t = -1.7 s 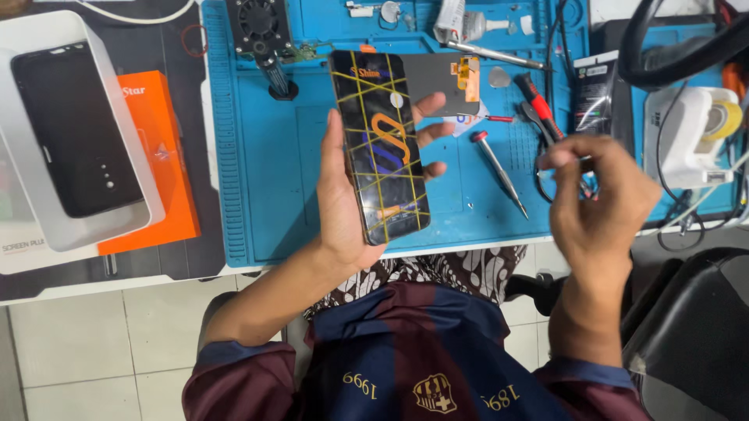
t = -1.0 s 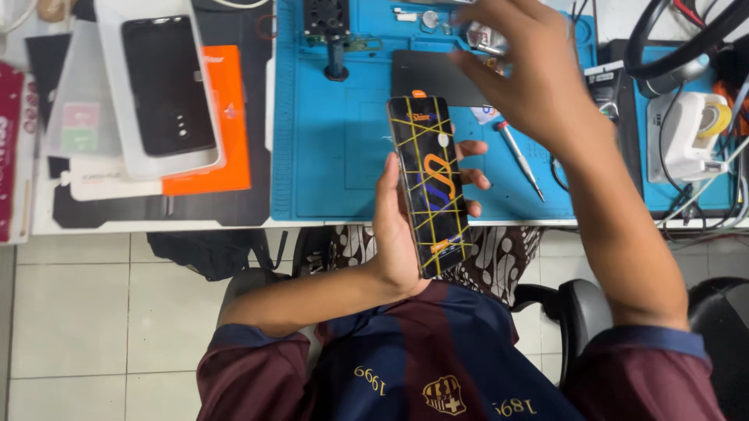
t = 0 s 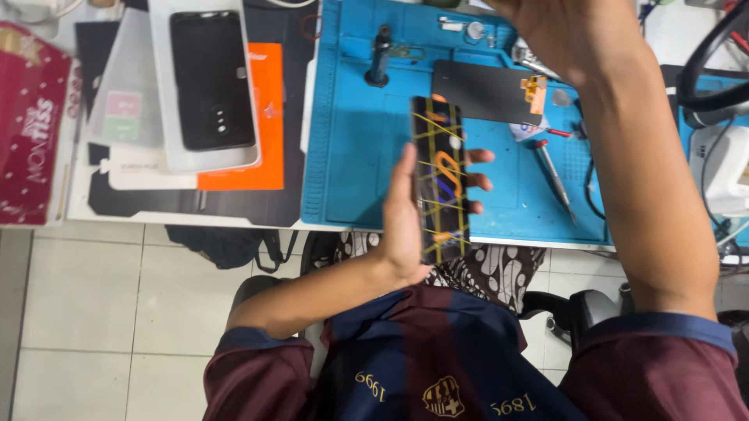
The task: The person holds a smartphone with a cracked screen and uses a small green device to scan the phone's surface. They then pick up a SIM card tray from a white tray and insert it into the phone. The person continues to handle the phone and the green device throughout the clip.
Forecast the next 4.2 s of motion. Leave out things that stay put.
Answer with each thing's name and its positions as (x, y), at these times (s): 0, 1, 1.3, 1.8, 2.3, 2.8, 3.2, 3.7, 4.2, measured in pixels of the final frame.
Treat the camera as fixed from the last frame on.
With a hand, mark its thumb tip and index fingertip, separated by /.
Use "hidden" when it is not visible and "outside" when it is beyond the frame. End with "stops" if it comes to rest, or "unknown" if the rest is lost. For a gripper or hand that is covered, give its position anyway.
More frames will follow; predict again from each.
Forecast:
smartphone wrapped in yellow rubber bands: (440, 180) (451, 176) (479, 199) (474, 209) (472, 215) (481, 217) (475, 213) (462, 203) (477, 213)
small green and black device with fan: (434, 52) (603, 183) (609, 178) (587, 183) (576, 182) (593, 176) (598, 175) (511, 274) (596, 159)
left hand: (405, 143)/(466, 136) (423, 138)/(479, 138) (455, 166)/(513, 169) (463, 180)/(505, 180) (473, 203)/(485, 171) (487, 210)/(484, 170) (483, 205)/(476, 166) (469, 187)/(465, 161) (481, 200)/(482, 170)

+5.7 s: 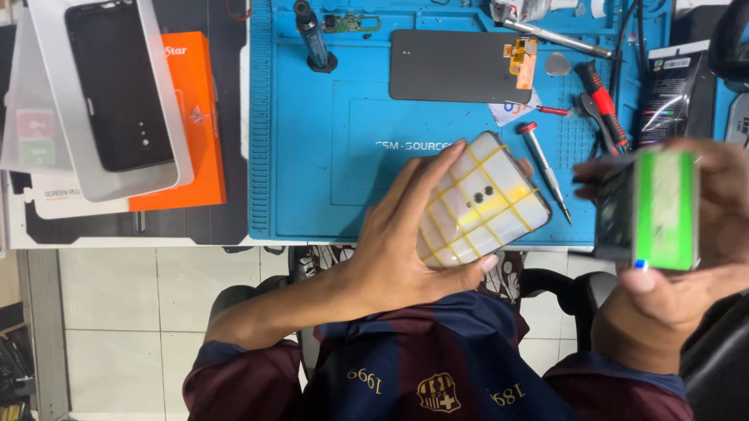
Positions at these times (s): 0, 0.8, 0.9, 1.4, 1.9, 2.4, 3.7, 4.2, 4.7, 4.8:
smartphone wrapped in yellow rubber bands: (480, 203) (481, 221) (481, 221) (474, 209) (428, 186) (398, 166) (405, 181) (405, 175) (398, 180) (400, 181)
small green and black device with fan: (651, 210) (629, 238) (611, 255) (603, 169) (602, 152) (501, 246) (576, 312) (503, 326) (499, 303) (491, 295)
left hand: (490, 265)/(450, 152) (476, 279)/(466, 165) (474, 277)/(468, 166) (472, 275)/(469, 156) (379, 136)/(481, 142) (321, 129)/(432, 101) (320, 152)/(440, 138) (303, 162)/(438, 100) (306, 194)/(428, 104) (308, 192)/(435, 106)
right hand: (618, 263)/(691, 157) (610, 283)/(688, 164) (613, 302)/(724, 173) (590, 225)/(747, 108) (578, 209)/(721, 118) (499, 291)/(589, 183) (526, 345)/(684, 283) (481, 355)/(519, 323) (462, 316)/(495, 285) (461, 312)/(496, 275)

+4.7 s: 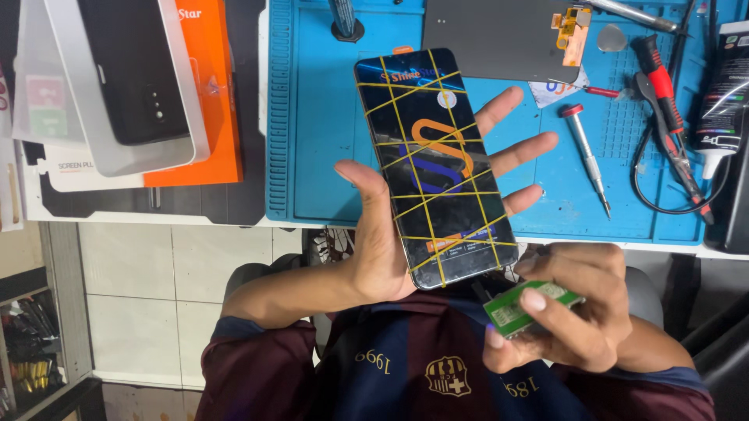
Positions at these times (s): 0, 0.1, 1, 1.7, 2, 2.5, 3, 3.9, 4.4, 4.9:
smartphone wrapped in yellow rubber bands: (435, 167) (438, 168) (434, 161) (437, 155) (440, 156) (441, 157) (452, 160) (470, 166) (478, 167) (507, 181)
small green and black device with fan: (530, 306) (522, 297) (471, 270) (514, 337) (624, 368) (596, 367) (574, 358) (539, 343) (556, 310) (588, 280)
left hand: (338, 175)/(474, 84) (340, 174)/(481, 87) (358, 133)/(475, 116) (367, 128)/(479, 105) (374, 129)/(490, 101) (376, 136)/(494, 104) (385, 139)/(490, 126) (439, 166)/(481, 113) (451, 172)/(482, 122) (486, 200)/(503, 138)
right hand: (486, 316)/(530, 288) (485, 311)/(531, 277) (432, 294)/(455, 254) (491, 388)/(519, 268) (644, 409)/(690, 344) (545, 395)/(650, 356) (516, 385)/(623, 340) (508, 378)/(592, 320) (509, 342)/(616, 284) (536, 329)/(663, 240)

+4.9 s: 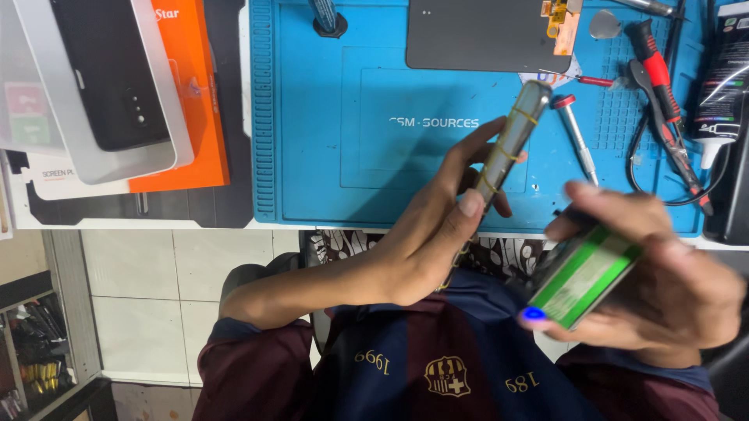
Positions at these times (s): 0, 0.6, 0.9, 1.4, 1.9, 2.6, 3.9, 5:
smartphone wrapped in yellow rubber bands: (497, 175) (520, 192) (510, 191) (498, 219) (460, 145) (490, 161) (453, 136) (453, 136)
small green and black device with fan: (582, 276) (661, 230) (532, 328) (689, 166) (613, 200) (664, 204) (524, 150) (514, 107)
left hand: (474, 197)/(493, 130) (496, 207)/(514, 145) (495, 204)/(519, 141) (485, 212)/(539, 173) (409, 113)/(504, 97) (496, 217)/(497, 94) (416, 152)/(384, 114) outside
right hand: (531, 326)/(657, 235) (579, 267)/(705, 156) (531, 372)/(553, 292) (605, 223)/outside (562, 252)/outside (635, 261)/outside (505, 191)/(598, 78) (497, 143)/(583, 15)

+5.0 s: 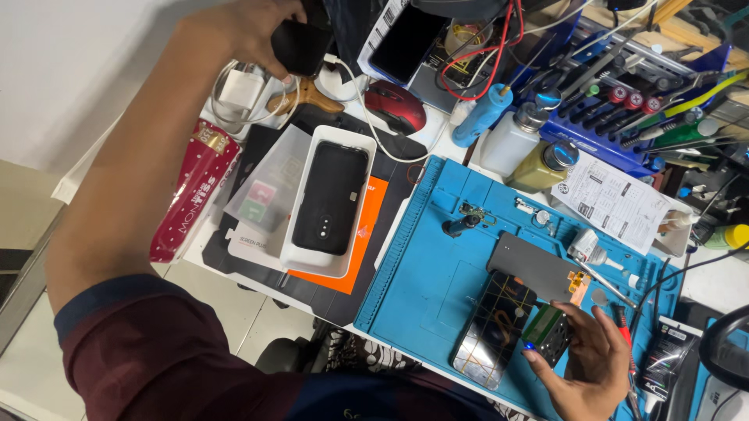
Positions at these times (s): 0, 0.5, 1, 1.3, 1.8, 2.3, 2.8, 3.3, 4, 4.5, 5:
small green and black device with fan: (548, 333) (551, 331) (551, 329) (554, 334) (550, 329) (553, 330) (553, 329) (553, 332) (551, 333) (556, 336) (563, 336)
black smartphone with working display: (295, 47) (293, 45) (282, 54) (277, 52) (267, 47) (255, 42) (255, 42) (255, 42) (291, 44) (274, 55) (274, 55)
white charging cable: (369, 120) (369, 120) (369, 120) (370, 118) (371, 118) (375, 118) (381, 117) (363, 149) stops
left hand: (282, 82)/(294, 23) (282, 82)/(296, 20) (315, 52)/(319, 29) (327, 67)/(342, 52) (325, 50)/(324, 48) (330, 54)/(328, 46) (326, 53)/(329, 48) (294, 21)/(283, 0) (271, 73)/(289, 3) (286, 85)/(298, 26) unknown
right hand: (530, 350)/(597, 305) (533, 347)/(600, 304) (532, 347)/(602, 306) (535, 348)/(607, 308) (533, 346)/(602, 304) (534, 345)/(603, 304) (534, 345)/(605, 305) (535, 346)/(607, 308) (532, 346)/(605, 308) (535, 349)/(610, 308) (541, 352)/(620, 314)

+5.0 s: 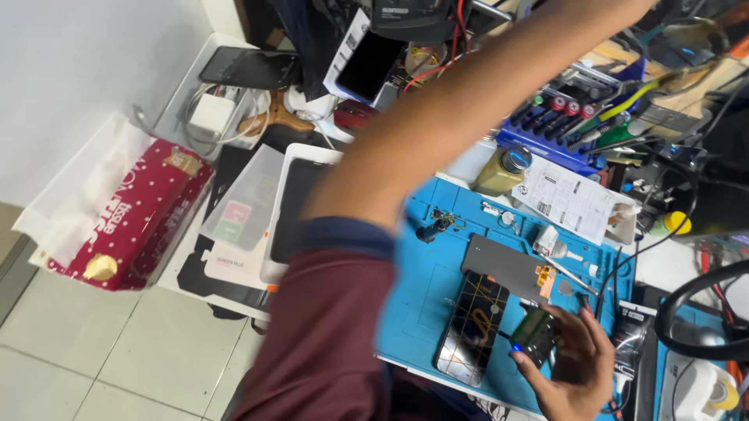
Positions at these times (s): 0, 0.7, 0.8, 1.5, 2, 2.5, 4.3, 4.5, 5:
small green and black device with fan: (534, 336) (553, 346) (553, 343) (550, 351) (555, 355) (550, 355) (507, 297) (468, 345) (494, 347)
black smartphone with working display: (248, 68) (248, 68) (248, 68) (249, 76) (255, 70) (308, 117) hidden hidden hidden
right hand: (515, 353)/(582, 311) (536, 357)/(605, 322) (537, 357)/(606, 320) (531, 367)/(602, 324) (535, 368)/(606, 329) (533, 365)/(601, 326) (478, 316)/(536, 261) (459, 385)/(481, 285) (481, 384)/(506, 295)

